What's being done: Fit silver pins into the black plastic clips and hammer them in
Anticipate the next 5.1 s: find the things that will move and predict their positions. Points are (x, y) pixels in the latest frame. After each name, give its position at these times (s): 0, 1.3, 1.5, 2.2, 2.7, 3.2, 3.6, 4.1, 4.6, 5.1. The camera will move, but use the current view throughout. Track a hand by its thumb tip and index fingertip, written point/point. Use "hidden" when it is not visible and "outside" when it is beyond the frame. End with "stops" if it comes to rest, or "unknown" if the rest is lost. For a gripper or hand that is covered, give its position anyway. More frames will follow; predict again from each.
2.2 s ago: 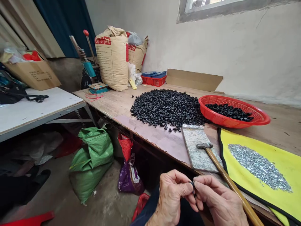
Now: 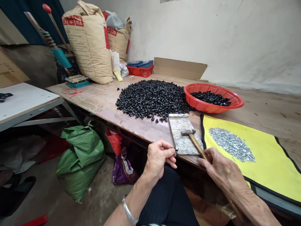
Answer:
wooden-handled hammer: (203, 154) (201, 149) (199, 148) (200, 150) (200, 149) (201, 145) (201, 148) (210, 144) (195, 154) (206, 149)
black plastic clip: (175, 149) (175, 139) stops
left hand: (178, 149)/(172, 150) (174, 138)/(173, 137) stops
right hand: (201, 157)/(205, 156) (200, 154)/(197, 145) (201, 154)/(198, 144) (203, 153)/(199, 144) (201, 153)/(198, 142) (204, 151)/(201, 138) (204, 154)/(200, 140) (206, 154)/(205, 138) (205, 157)/(199, 144) (207, 154)/(205, 143)

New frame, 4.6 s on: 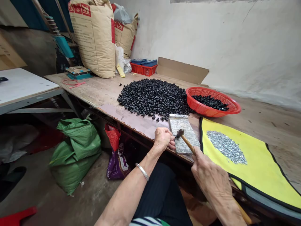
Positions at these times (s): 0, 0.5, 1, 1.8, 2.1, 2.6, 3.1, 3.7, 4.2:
wooden-handled hammer: (195, 153) (206, 149) (200, 148) (203, 147) (196, 148) (195, 149) (198, 152) (203, 157) (203, 157)
black plastic clip: (174, 137) (174, 137) (174, 137) (174, 136) (174, 136) (174, 136) (167, 161) (172, 172) (174, 174)
left hand: (175, 138)/(174, 136) (175, 137)/(174, 137) (174, 137)/(174, 137) (174, 137)/(173, 136) (174, 137)/(173, 136) (175, 136)/(173, 136) (167, 160)/(164, 160) (170, 172)/(170, 170) (173, 171)/(169, 172)
right hand: (204, 157)/(199, 145) (206, 154)/(204, 143) (203, 154)/(201, 141) (203, 156)/(201, 139) (200, 156)/(197, 140) (195, 152)/(192, 141) (197, 153)/(196, 155) (175, 174)/(172, 170) (175, 175)/(174, 177)

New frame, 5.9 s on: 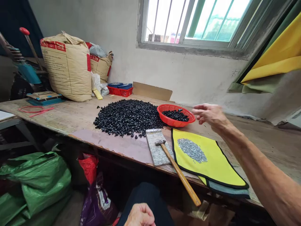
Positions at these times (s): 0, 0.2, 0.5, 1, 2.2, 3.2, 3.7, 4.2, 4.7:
black plastic clip: hidden hidden hidden hidden (140, 134) (152, 166) (155, 173) (154, 176) (150, 179)
small silver pin: hidden hidden hidden hidden hidden (160, 166) (158, 170) (155, 174) (153, 178)
right hand: (192, 112)/(192, 113) (194, 125)/(195, 126) (191, 145)/(191, 147) (191, 150)/(191, 153) (197, 147)/(197, 149) (163, 166)/(162, 168) (155, 169)/(157, 173) (158, 181)/(154, 178) (161, 175)/(160, 174)

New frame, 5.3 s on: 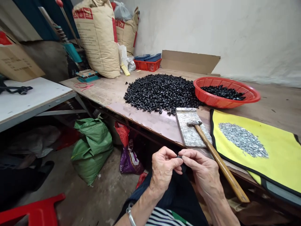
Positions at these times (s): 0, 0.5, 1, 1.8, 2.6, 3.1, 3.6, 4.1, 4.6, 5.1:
black plastic clip: (179, 156) (175, 159) (175, 158) (177, 161) (178, 163) (181, 164) (180, 164) (181, 167) (182, 170) (188, 171)
left hand: (183, 159)/(176, 158) (179, 160)/(172, 161) (178, 159)/(172, 159) (180, 162)/(175, 161) (180, 164)/(175, 161) (182, 166)/(177, 164) (182, 167)/(179, 162) (183, 169)/(179, 165) (184, 172)/(180, 171) (190, 172)/(184, 170)
right hand: (182, 158)/(184, 157) (178, 161)/(179, 160) (178, 157)/(178, 158) (180, 160)/(182, 161) (180, 163)/(181, 165) (182, 163)/(183, 167) (181, 162)/(183, 167) (182, 166)/(183, 170) (182, 167)/(185, 174) (189, 169)/(191, 175)

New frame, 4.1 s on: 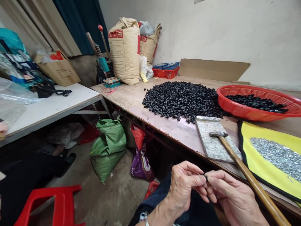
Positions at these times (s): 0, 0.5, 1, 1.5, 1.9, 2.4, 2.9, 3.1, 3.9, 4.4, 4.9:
wooden-handled hammer: (241, 166) (241, 166) (241, 166) (241, 166) (241, 166) (236, 165) (236, 171) (239, 174) (242, 179) (240, 178) (238, 176)
black plastic clip: (206, 177) (207, 180) (215, 182) (211, 162) (208, 151) (203, 143) (209, 141) (208, 141) (207, 143) (205, 140) (205, 138)
small silver pin: hidden hidden hidden (213, 163) (211, 151) (206, 143) (212, 141) (211, 141) (209, 144) (207, 140) (208, 138)
left hand: (208, 179)/(203, 174) (210, 182)/(204, 180) (218, 184)/(210, 181) (214, 162)/(209, 162) (209, 150)/(205, 151) (207, 143)/(201, 143) (211, 141)/(207, 141) (211, 142)/(207, 142) (208, 145)/(207, 144) (206, 143)/(205, 141) (207, 140)/(205, 139)
right hand: (207, 176)/(208, 181) (208, 177)/(211, 185) (217, 180)/(218, 188) unknown

